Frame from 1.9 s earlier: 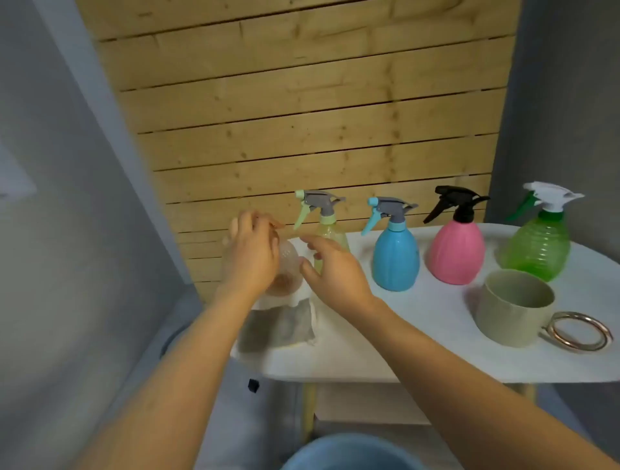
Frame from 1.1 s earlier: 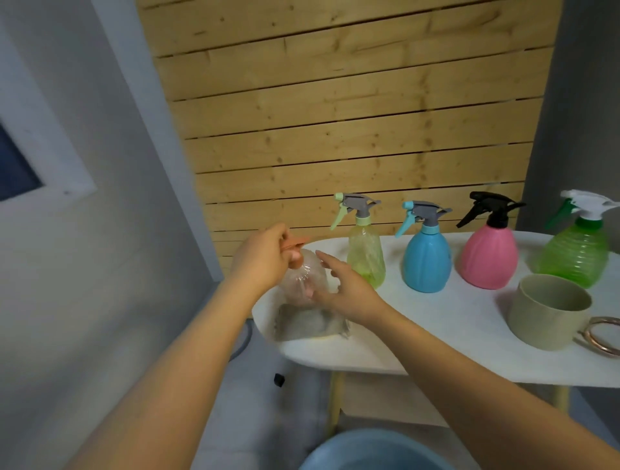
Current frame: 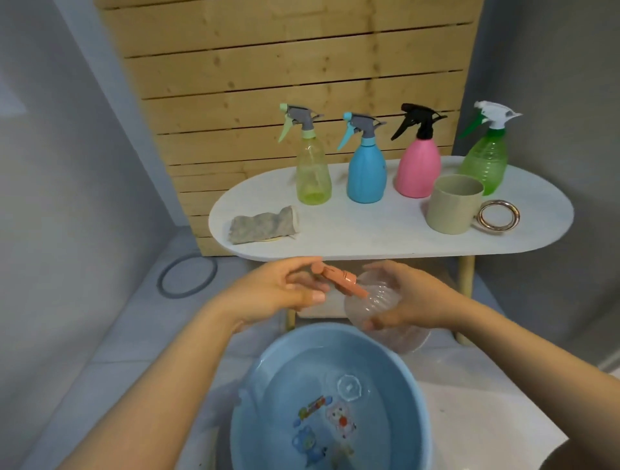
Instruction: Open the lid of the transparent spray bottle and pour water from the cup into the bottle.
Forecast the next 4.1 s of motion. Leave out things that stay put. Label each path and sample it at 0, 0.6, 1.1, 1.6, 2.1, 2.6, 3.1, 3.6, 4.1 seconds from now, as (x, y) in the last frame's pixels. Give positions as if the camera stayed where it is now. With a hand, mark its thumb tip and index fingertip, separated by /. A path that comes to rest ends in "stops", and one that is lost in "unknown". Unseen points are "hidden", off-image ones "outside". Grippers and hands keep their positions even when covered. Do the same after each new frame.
transparent pinkish ribbed bottle: (387, 311) (397, 292) (400, 283) (420, 285) (395, 277) (403, 253) (411, 247) (404, 256) (352, 323)
orange spray nozzle with tube: (337, 278) (335, 266) (291, 270) (291, 250) (339, 243) stops
beige cup with gold ring handle: (453, 204) (453, 204) (453, 204) (453, 204) (453, 204) (453, 204) (453, 204) (458, 210) (416, 280)
left hand: (324, 294)/(332, 271) (333, 286)/(339, 252) (289, 247)/(293, 272) (285, 233)/(287, 249) (325, 240)/(320, 235) (414, 275)/(383, 213) (434, 254)/(395, 212) (423, 264)/(388, 220) (372, 329)/(341, 273)
right hand: (363, 326)/(359, 265) (371, 315)/(371, 247) (378, 304)/(384, 240) (391, 288)/(416, 241) (371, 271)/(399, 234) (396, 237)/(408, 216) (490, 205)/(500, 192) (481, 192)/(503, 223) (443, 261)/(474, 278)

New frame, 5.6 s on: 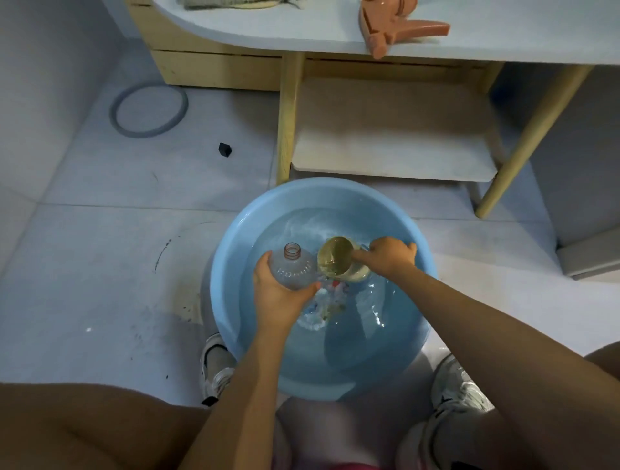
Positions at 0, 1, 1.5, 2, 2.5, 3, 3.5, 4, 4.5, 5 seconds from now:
transparent pinkish ribbed bottle: (294, 268) (313, 264) stops
beige cup with gold ring handle: (342, 259) (344, 213) (339, 213) (337, 212) (337, 209) (336, 207) (335, 205) (336, 201) stops
left hand: (321, 285)/(273, 250) (339, 281)/(293, 242) (342, 277)/(294, 239) stops
right hand: (351, 249)/(373, 264) (366, 209)/(394, 224) (358, 210)/(389, 222) (357, 210)/(389, 220) (354, 206)/(388, 217) (350, 206)/(383, 215) (349, 205)/(382, 215) (348, 204)/(379, 211) (348, 203)/(378, 208) (347, 205)/(376, 206)

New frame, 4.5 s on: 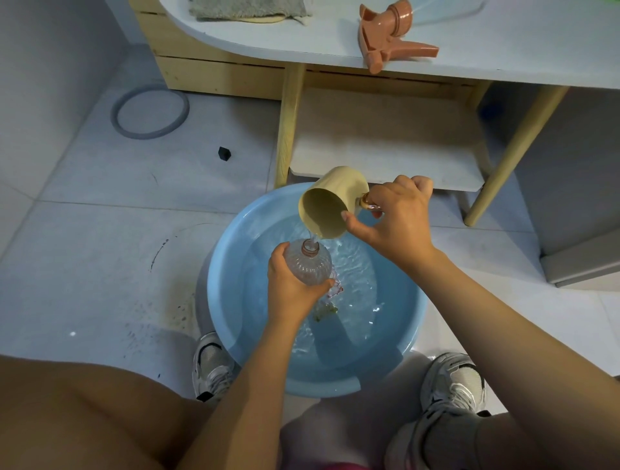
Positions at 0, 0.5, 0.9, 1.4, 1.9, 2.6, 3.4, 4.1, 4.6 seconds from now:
transparent pinkish ribbed bottle: (309, 264) (310, 263) (310, 263) (311, 264) (310, 263) (307, 264) (289, 272) (301, 269) (309, 268)
beige cup with gold ring handle: (332, 202) (331, 200) (329, 199) (325, 200) (324, 199) (336, 198) (343, 262) (343, 230) (331, 221)
left hand: (335, 279)/(291, 242) (337, 277)/(291, 240) (338, 276)/(291, 240) (338, 276)/(289, 236) (341, 277)/(296, 243) (335, 278)/(291, 245) (314, 282)/(272, 250) (327, 280)/(282, 246) (334, 277)/(290, 244)
right hand: (344, 205)/(371, 212) (343, 207)/(370, 209) (341, 208)/(369, 210) (338, 212)/(367, 211) (338, 212)/(367, 211) (345, 208)/(371, 212) (353, 298)/(363, 289) (361, 226)/(388, 240) (347, 220)/(376, 234)

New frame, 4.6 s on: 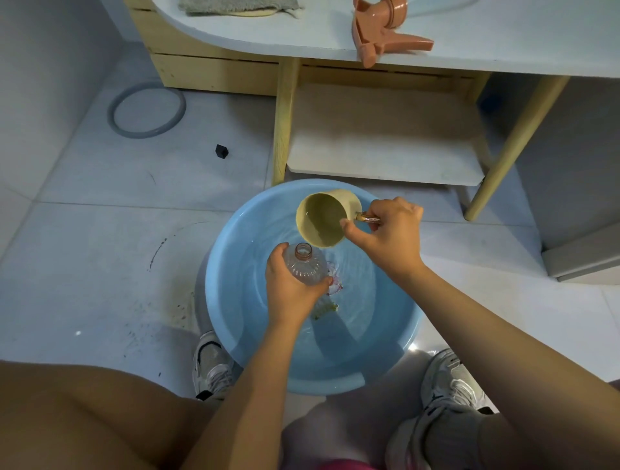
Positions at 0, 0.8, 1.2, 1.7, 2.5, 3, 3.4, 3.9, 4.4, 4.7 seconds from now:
transparent pinkish ribbed bottle: (306, 266) (307, 265) (307, 265) (306, 265) (306, 265) (305, 264) (305, 263) (303, 260) (310, 242) (314, 242)
beige cup with gold ring handle: (327, 218) (325, 211) (325, 209) (323, 206) (318, 201) (314, 200) (316, 198) (340, 202) (340, 221) (335, 216)
left hand: (331, 274)/(287, 242) (334, 276)/(290, 241) (333, 276)/(289, 241) (332, 277)/(289, 242) (331, 278)/(289, 243) (332, 276)/(288, 241) (332, 275)/(288, 240) (331, 270)/(289, 239) (339, 253)/(293, 222) (344, 253)/(292, 219)
right hand: (343, 217)/(372, 230) (337, 217)/(363, 224) (336, 215)/(363, 221) (333, 214)/(362, 217) (329, 213)/(359, 213) (327, 216)/(356, 214) (330, 215)/(358, 213) (348, 203)/(376, 218) (355, 233)/(349, 253) (343, 238)/(343, 255)

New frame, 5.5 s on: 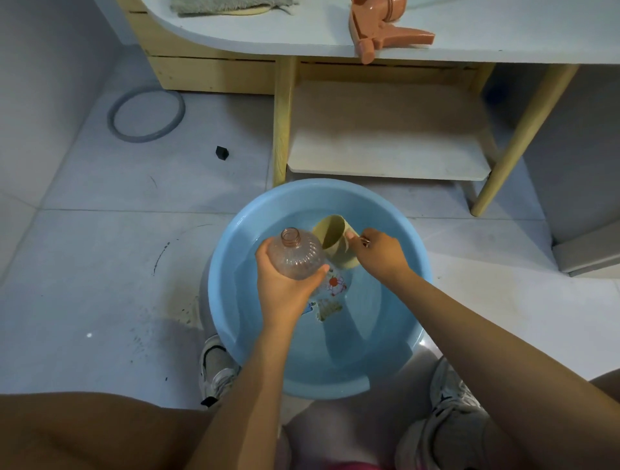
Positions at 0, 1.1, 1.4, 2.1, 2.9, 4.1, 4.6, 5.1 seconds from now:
transparent pinkish ribbed bottle: (295, 255) (278, 267) (287, 265) (301, 259) stops
beige cup with gold ring handle: (335, 240) (335, 260) (338, 234) (318, 206) (320, 196) (317, 189) (311, 185) (309, 185)
left hand: (328, 266)/(279, 236) (309, 277)/(264, 251) (318, 275)/(274, 248) (332, 272)/(283, 237) stops
right hand: (349, 230)/(364, 251) (347, 248)/(372, 260) (358, 229)/(383, 242) (337, 206)/(367, 223) (335, 200)/(366, 213) (328, 199)/(362, 201) stops

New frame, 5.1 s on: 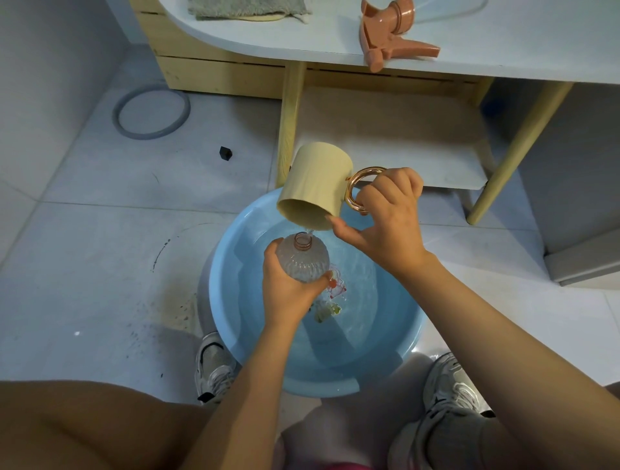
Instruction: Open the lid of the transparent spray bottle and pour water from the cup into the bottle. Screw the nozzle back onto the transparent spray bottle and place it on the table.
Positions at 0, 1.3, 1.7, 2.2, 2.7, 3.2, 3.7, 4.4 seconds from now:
transparent pinkish ribbed bottle: (303, 258) (289, 249) (293, 238) (342, 126) outside outside outside outside
orange spray nozzle with tube: (387, 35) (387, 35) (387, 35) (387, 35) (387, 35) (387, 35) (392, 23) outside
beige cup with gold ring handle: (316, 185) (354, 211) (355, 218) (440, 115) outside outside stops
left hand: (334, 273)/(289, 238) (320, 261)/(269, 230) (329, 257)/(275, 212) (408, 160)/(318, 49) (487, 38)/outside outside outside outside
right hand: (333, 203)/(365, 202) (379, 234)/(358, 226) (365, 204)/(389, 220) (536, 49)/(525, 106) outside outside (384, 18)/outside outside

